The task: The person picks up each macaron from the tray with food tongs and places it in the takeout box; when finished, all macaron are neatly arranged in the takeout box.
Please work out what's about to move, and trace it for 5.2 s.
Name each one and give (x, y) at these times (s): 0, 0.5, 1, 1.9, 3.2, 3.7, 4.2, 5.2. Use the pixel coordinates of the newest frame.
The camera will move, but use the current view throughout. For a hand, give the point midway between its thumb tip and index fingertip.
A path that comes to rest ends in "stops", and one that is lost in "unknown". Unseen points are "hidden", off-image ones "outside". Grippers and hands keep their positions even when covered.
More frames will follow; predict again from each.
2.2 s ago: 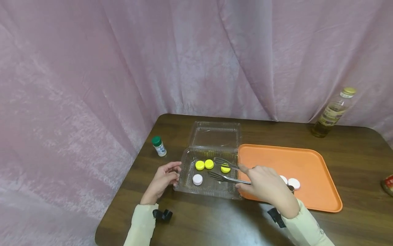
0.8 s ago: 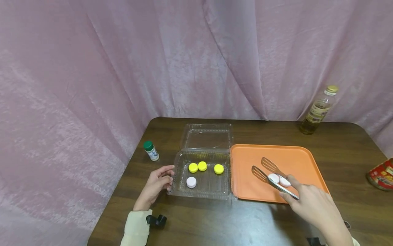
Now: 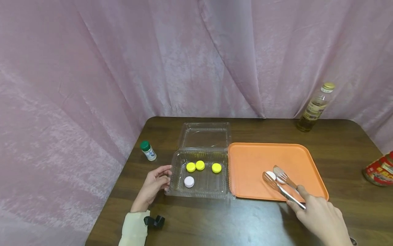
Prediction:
metal food tongs: (298, 197) (298, 196) (294, 197) (286, 185) (235, 179) (231, 181) (231, 180) (253, 184)
pale pink macaron: (270, 176) (270, 176) (268, 178) (253, 167) (206, 174) (204, 180) stops
right hand: (288, 192) (288, 192) (286, 195) (276, 182) (225, 179) (220, 182) (222, 184) (239, 184)

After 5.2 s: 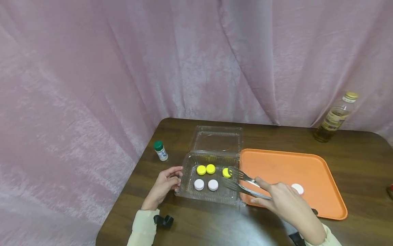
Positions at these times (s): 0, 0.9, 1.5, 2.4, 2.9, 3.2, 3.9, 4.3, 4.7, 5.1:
metal food tongs: (264, 192) (298, 199) (320, 205) (336, 217) (330, 212) (323, 208) (308, 197) (295, 193) (282, 191) (272, 186)
pale pink macaron: (297, 189) (297, 189) (297, 189) (297, 189) (292, 185) (284, 182) (267, 173) (254, 171) (241, 173) (232, 175)
right hand: (249, 191) (286, 195) (309, 196) (324, 213) (319, 207) (312, 201) (295, 193) (282, 190) (270, 189) (261, 187)

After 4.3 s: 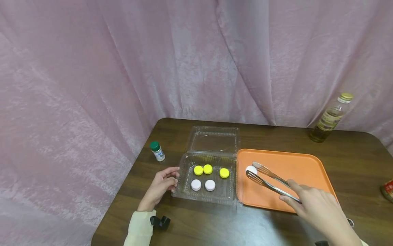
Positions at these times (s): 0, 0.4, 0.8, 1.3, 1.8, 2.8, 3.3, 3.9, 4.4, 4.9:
metal food tongs: (291, 193) (278, 191) (269, 186) (260, 181) (253, 182) (261, 185) (268, 180) (279, 166) (306, 165) (335, 167)
pale pink macaron: (251, 172) (238, 174) (229, 175) (226, 180) (223, 185) stops
right hand: (279, 190) (266, 189) (258, 187) (251, 186) (245, 186) (250, 186) (256, 177) (272, 163) (299, 159) (327, 161)

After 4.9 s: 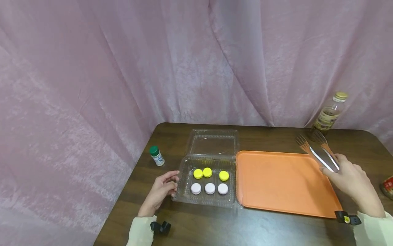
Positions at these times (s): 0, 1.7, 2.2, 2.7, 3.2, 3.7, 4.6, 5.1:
metal food tongs: (333, 165) hidden hidden (354, 188) stops

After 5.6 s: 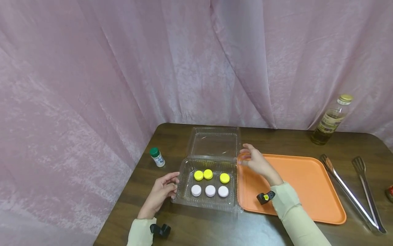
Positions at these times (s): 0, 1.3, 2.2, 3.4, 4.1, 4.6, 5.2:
left hand: (177, 180) (177, 180) (177, 180) (171, 180) (174, 189) (173, 190) (173, 186)
right hand: (238, 153) (239, 148) (240, 164) (240, 194) (239, 210) stops

